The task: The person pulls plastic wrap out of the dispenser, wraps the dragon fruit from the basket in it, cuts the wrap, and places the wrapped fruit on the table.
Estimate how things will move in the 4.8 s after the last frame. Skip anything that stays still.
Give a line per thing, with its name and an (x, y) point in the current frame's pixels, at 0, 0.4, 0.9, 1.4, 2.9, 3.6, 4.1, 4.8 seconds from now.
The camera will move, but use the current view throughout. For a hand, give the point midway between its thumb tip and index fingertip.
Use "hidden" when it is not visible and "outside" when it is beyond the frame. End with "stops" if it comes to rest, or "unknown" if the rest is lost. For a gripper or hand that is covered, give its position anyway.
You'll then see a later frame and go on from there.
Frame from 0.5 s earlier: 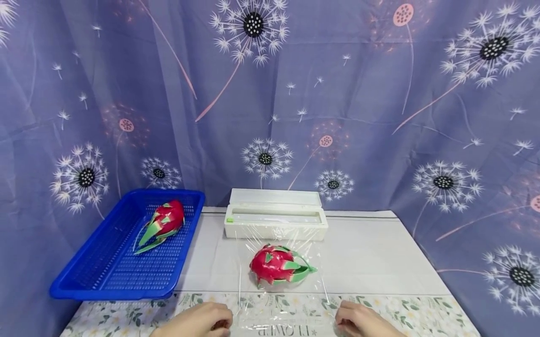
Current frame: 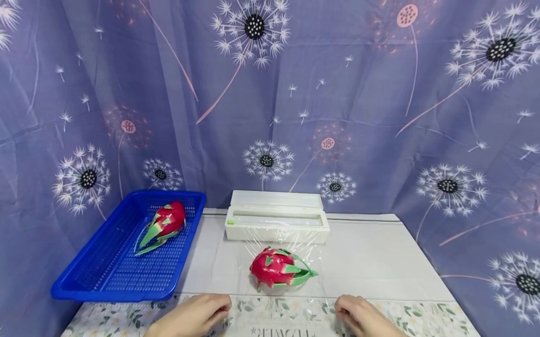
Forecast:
sheet of clear plastic wrap: (279, 290) (278, 288) (277, 289) (278, 290) (280, 265) (280, 258) stops
left hand: (231, 318) (228, 305) (225, 304) (225, 308) (229, 266) (235, 248) (236, 242) (243, 247)
right hand: (341, 317) (329, 325) (326, 334) outside (338, 269) (329, 251) (326, 248) (320, 250)

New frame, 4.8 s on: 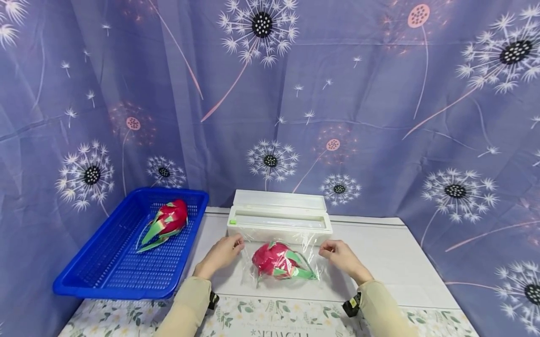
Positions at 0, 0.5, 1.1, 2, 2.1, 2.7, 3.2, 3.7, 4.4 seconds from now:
red dragon fruit with green tips: (279, 261) (279, 261) (279, 261) (279, 264) (279, 263) (281, 259) (281, 255) (279, 252) (281, 248)
left hand: (245, 247) (252, 252) (256, 253) (264, 281) (267, 280) (275, 265) (274, 255) (273, 249) (277, 246)
right hand: (322, 253) (321, 254) (321, 256) (296, 290) (293, 287) (292, 270) (291, 264) (293, 256) (289, 252)

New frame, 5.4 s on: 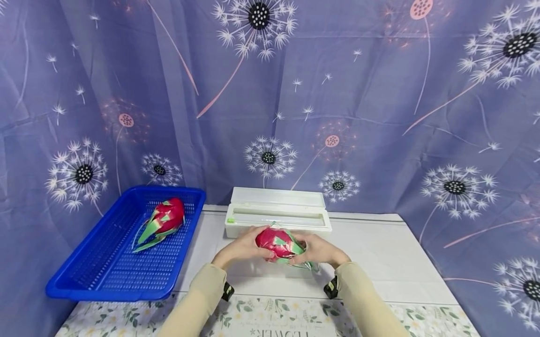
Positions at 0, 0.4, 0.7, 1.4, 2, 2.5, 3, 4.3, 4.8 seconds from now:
red dragon fruit with green tips: (278, 245) (279, 244) (279, 245) (279, 245) (279, 246) (279, 249) (282, 253) (275, 259) (269, 262)
left hand: (276, 240) (275, 239) (276, 239) (277, 239) (275, 238) (277, 240) (279, 244) (263, 247) (237, 226)
right hand: (288, 250) (288, 251) (289, 251) (289, 252) (290, 253) (291, 251) (292, 257) (297, 259) (274, 229)

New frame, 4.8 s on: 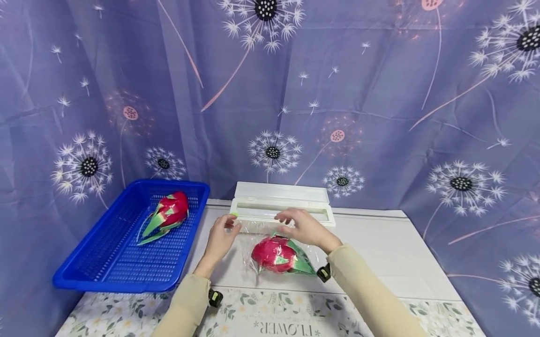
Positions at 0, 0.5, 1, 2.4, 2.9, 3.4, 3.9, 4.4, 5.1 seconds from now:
sheet of clear plastic wrap: (277, 246) (269, 246) (257, 249) (255, 248) (256, 248) (261, 246) (268, 245) (277, 245) (279, 246)
small green slide cutter: (234, 216) (234, 216) (234, 216) (237, 216) (241, 215) (252, 216) (258, 217) (273, 217) (290, 219)
right hand: (278, 225) (249, 211) (239, 213) (241, 217) (245, 217) (256, 218) (261, 219) (277, 220) (294, 222)

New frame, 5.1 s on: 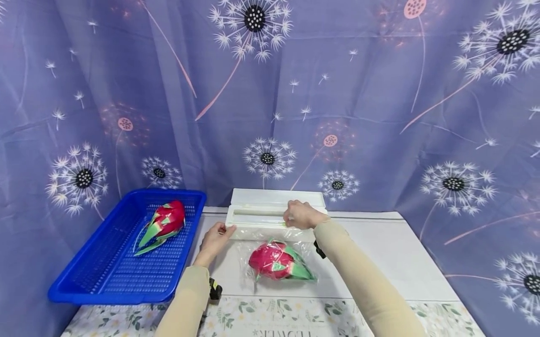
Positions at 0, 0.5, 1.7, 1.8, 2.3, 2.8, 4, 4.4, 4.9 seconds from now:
sheet of clear plastic wrap: (275, 251) (276, 251) (276, 251) (277, 252) (277, 251) (279, 252) (278, 253) (278, 257) (278, 262)
small green slide cutter: (286, 224) (301, 224) (320, 224) (328, 226) stops
left hand: (234, 230) (233, 230) (234, 229) (234, 230) (234, 229) (232, 228) (244, 231) (245, 239) (245, 248)
right hand: (290, 227) (304, 227) (323, 228) (330, 229) (331, 228) (338, 229) (315, 232) (315, 236) (316, 247)

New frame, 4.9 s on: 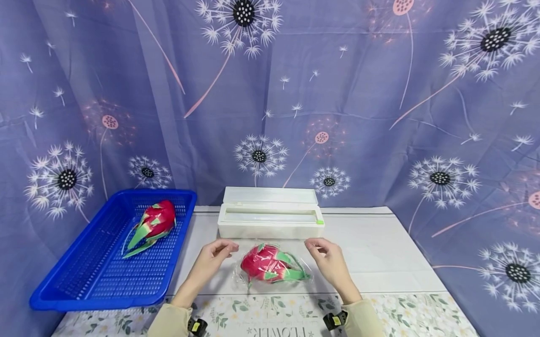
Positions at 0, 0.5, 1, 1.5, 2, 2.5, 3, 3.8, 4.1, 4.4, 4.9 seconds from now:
sheet of clear plastic wrap: (271, 260) (271, 264) (271, 268) (272, 272) (269, 271) (269, 272) (268, 273) (269, 271) stops
left hand: (237, 247) (241, 264) (246, 282) (246, 286) (261, 255) (261, 257) (257, 264) (254, 275) (250, 258) (254, 249) (265, 265)
right hand: (308, 243) (308, 263) (305, 279) (309, 283) (281, 264) (284, 261) (282, 271) (282, 286) (312, 250) (303, 247) (303, 267)

